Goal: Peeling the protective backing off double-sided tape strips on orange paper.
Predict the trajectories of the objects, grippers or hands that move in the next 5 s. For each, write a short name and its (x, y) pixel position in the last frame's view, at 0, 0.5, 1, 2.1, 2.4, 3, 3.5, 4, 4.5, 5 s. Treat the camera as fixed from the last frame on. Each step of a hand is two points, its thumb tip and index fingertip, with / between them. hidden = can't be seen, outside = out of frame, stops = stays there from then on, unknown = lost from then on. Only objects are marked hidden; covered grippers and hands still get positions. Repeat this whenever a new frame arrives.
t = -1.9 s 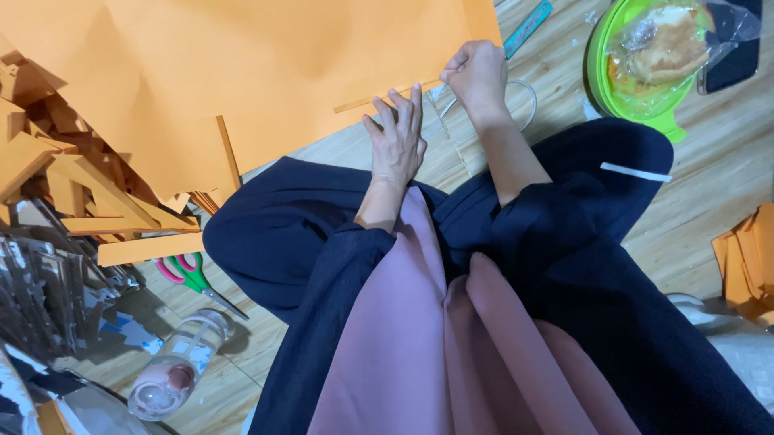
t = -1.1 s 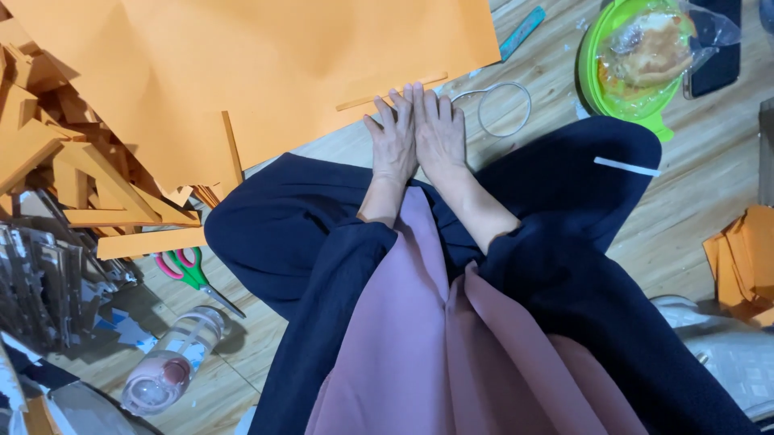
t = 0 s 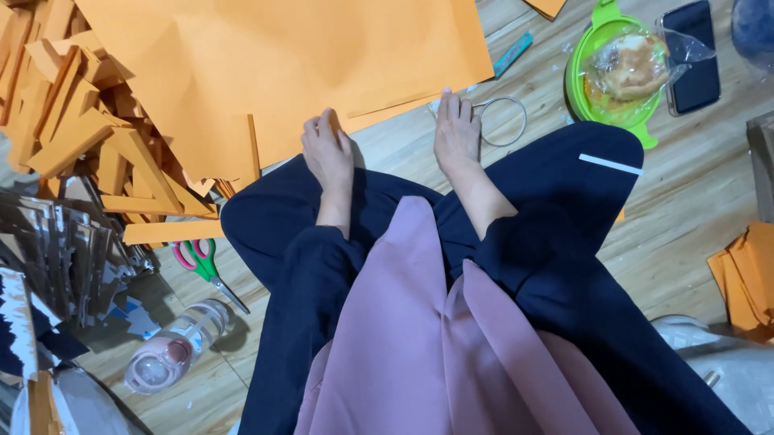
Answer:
folded orange paper strip: (393, 106) (400, 104) (405, 106) (397, 110) (406, 101) (397, 112) (412, 110) (395, 127) (385, 126) (384, 104)
left hand: (339, 134)/(327, 113) (358, 127)/(355, 122) (361, 122)/(354, 123) (360, 119)/(337, 115) (372, 115)/(350, 105) (404, 136)/(403, 112) (388, 126)/(386, 121) (370, 142)/(370, 141) (333, 108)/(331, 100) (349, 117)/(347, 95)
right hand: (446, 121)/(448, 92) (441, 118)/(448, 91) (442, 117)/(449, 92) (439, 105)/(445, 103) (439, 103)/(447, 97) (437, 121)/(444, 92) (435, 133)/(443, 98) (416, 147)/(411, 120) (408, 131)/(412, 133) (403, 116)/(406, 119)

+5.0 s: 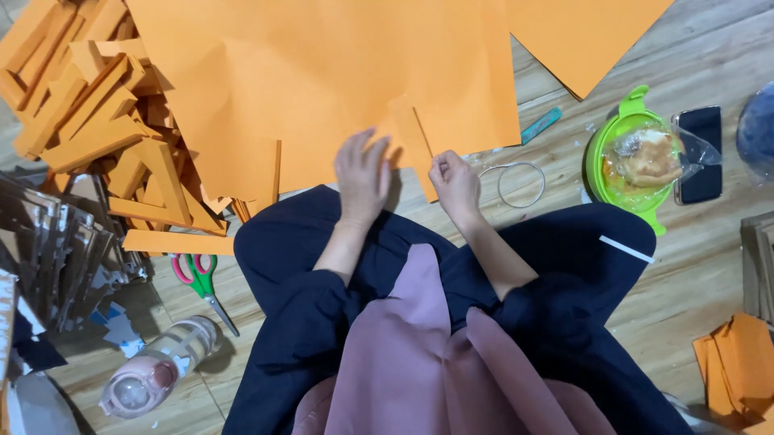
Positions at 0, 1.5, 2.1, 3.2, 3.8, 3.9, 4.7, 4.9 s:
folded orange paper strip: (417, 151) (400, 153) (404, 155) (433, 169) (428, 167) (425, 162) (417, 126) (416, 119)
small teal cutter: (541, 124) (405, 150) (416, 179) (553, 102) stops
left hand: (385, 161)/(388, 140) (410, 195)/(388, 126) (406, 200)/(391, 126) (393, 180)/(395, 181) (405, 177)/(406, 182) (397, 171)/(393, 167) (364, 131)/(361, 135) (359, 126)/(356, 133)
right hand: (434, 165)/(436, 168) (402, 148)/(405, 149) (418, 182)/(416, 178) (460, 172)/(457, 152) (442, 163)/(451, 161) (447, 154)/(454, 154) (466, 116)/(469, 117) (470, 105)/(468, 111)

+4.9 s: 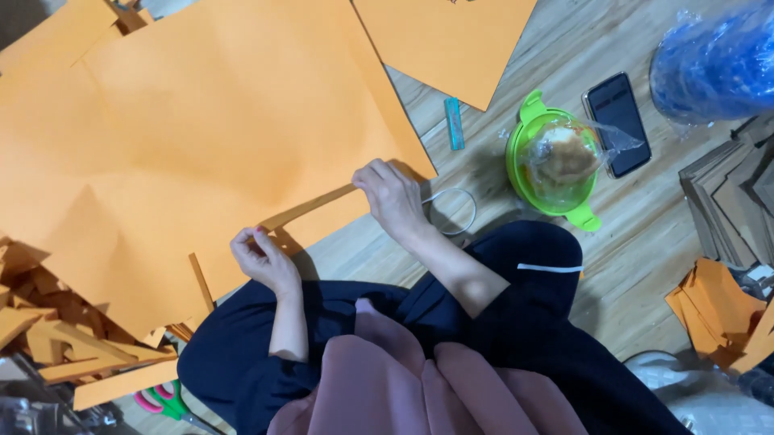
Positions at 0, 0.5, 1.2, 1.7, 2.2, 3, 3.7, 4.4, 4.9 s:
folded orange paper strip: (308, 207) (325, 209) (369, 259) stops
thin roll of double-sided tape: (452, 211) (452, 211) (432, 217) (385, 248) (374, 256) (359, 235) (365, 236) (413, 269) (413, 269)
short white tape strip: (549, 268) (549, 268) (549, 268) (549, 268) (549, 268) (549, 268) (549, 268) (540, 265) (528, 264)
left hand: (255, 226)/(257, 232) (270, 229)/(268, 236) (264, 276)/(251, 271) (319, 252)/(336, 247) (328, 244)/(326, 229) (281, 232)/(276, 227) (271, 223)/(272, 228) (316, 302)/(321, 293) (321, 304)/(325, 295)
right hand: (355, 181)/(356, 185) (371, 181)/(376, 183) (422, 223)/(414, 211) (349, 236)/(351, 231) (331, 232)/(333, 242) (295, 222)/(298, 225) (292, 219)/(299, 223) (537, 294)/(530, 270) (576, 334)/(565, 323)

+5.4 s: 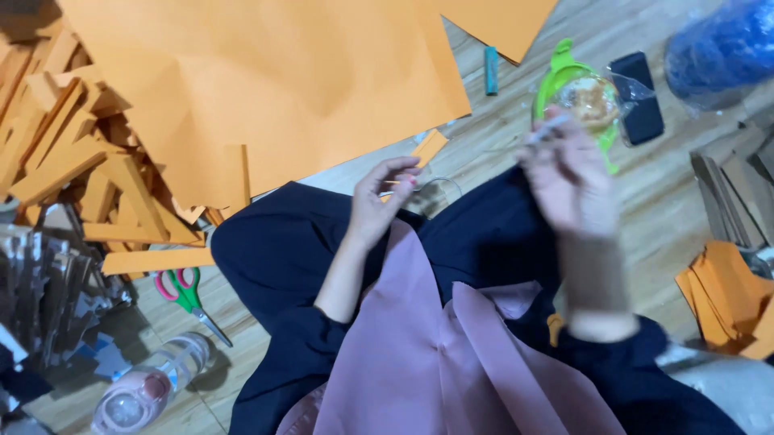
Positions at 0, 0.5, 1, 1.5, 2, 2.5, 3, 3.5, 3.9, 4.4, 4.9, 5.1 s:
folded orange paper strip: (422, 155) (422, 155) (422, 155) (422, 155) (422, 155) (371, 183) (368, 120) (347, 102) stops
thin roll of double-sided tape: (441, 196) (441, 196) (441, 196) (441, 196) (436, 184) (322, 99) (322, 99) (323, 69) (487, 55) stops
short white tape strip: (547, 128) (392, 137) (381, 138) (385, 145) (324, 120) (301, 111) (270, 115) (285, 113) (375, 139) (367, 152) (363, 151) (360, 151)
left hand: (414, 181)/(415, 161) (359, 148)/(356, 147) (353, 143)/(352, 142) (356, 142)/(353, 141) (298, 129)/(299, 131) (276, 123)/(279, 128) (253, 134)/(259, 135) (263, 132)/(267, 132) (337, 137)/(338, 137) (347, 153)/(346, 156) (339, 151)/(339, 156) (339, 153)/(339, 158)
right hand: (562, 150)/(551, 112) (406, 124)/(402, 111) (393, 118)/(395, 111) (397, 120)/(396, 115) (414, 167)/(417, 163) (384, 178)/(392, 181) (380, 118)/(396, 107) (340, 75)/(338, 79) (421, 71)/(416, 52) (367, 132)/(370, 128) stops

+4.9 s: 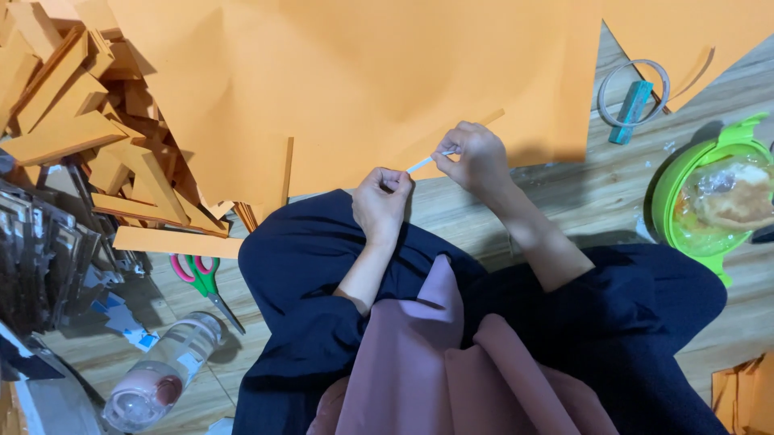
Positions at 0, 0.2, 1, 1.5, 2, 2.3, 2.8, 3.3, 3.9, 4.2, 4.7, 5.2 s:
right hand: (438, 157)/(444, 153) (436, 156)/(443, 153) (434, 154)/(441, 154) (434, 152)/(441, 151) (434, 154)/(441, 152) (434, 154)/(439, 152) (432, 156)/(439, 154) (433, 156)/(438, 153) (435, 158)/(435, 155) (439, 156)/(437, 139) (444, 152)/(441, 147) (451, 148)/(454, 120)

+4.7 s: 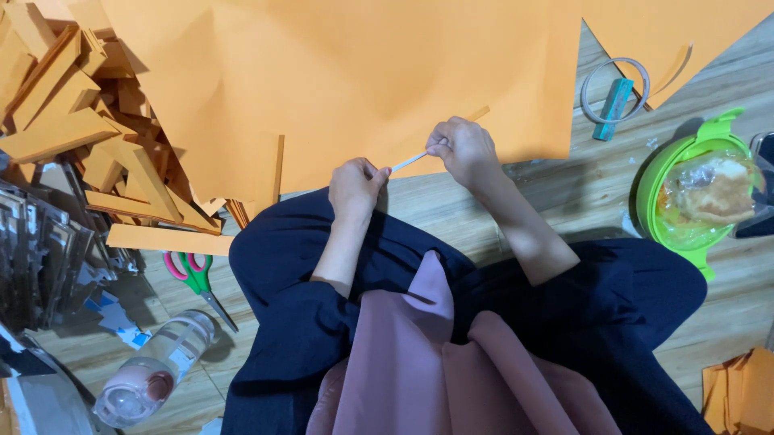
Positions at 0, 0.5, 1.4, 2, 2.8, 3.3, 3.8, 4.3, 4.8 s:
short white tape strip: (410, 161) (414, 158) (412, 156) (415, 156) (431, 145) (417, 155) (415, 157) (414, 164) (414, 164)
left hand: (386, 172)/(379, 182) (386, 172)/(379, 183) (387, 172)/(380, 182) (386, 170)/(376, 154) (422, 170)/(430, 149) (427, 171)/(428, 162) (384, 193)/(387, 173) (330, 252)/(325, 226) (279, 399)/(267, 381)
right hand: (432, 151)/(430, 146) (439, 147)/(441, 119) (441, 146)/(439, 120) (443, 143)/(440, 122) (440, 138)/(448, 116) (433, 150)/(432, 145) (449, 169)/(442, 144) (499, 195)/(494, 172) unknown

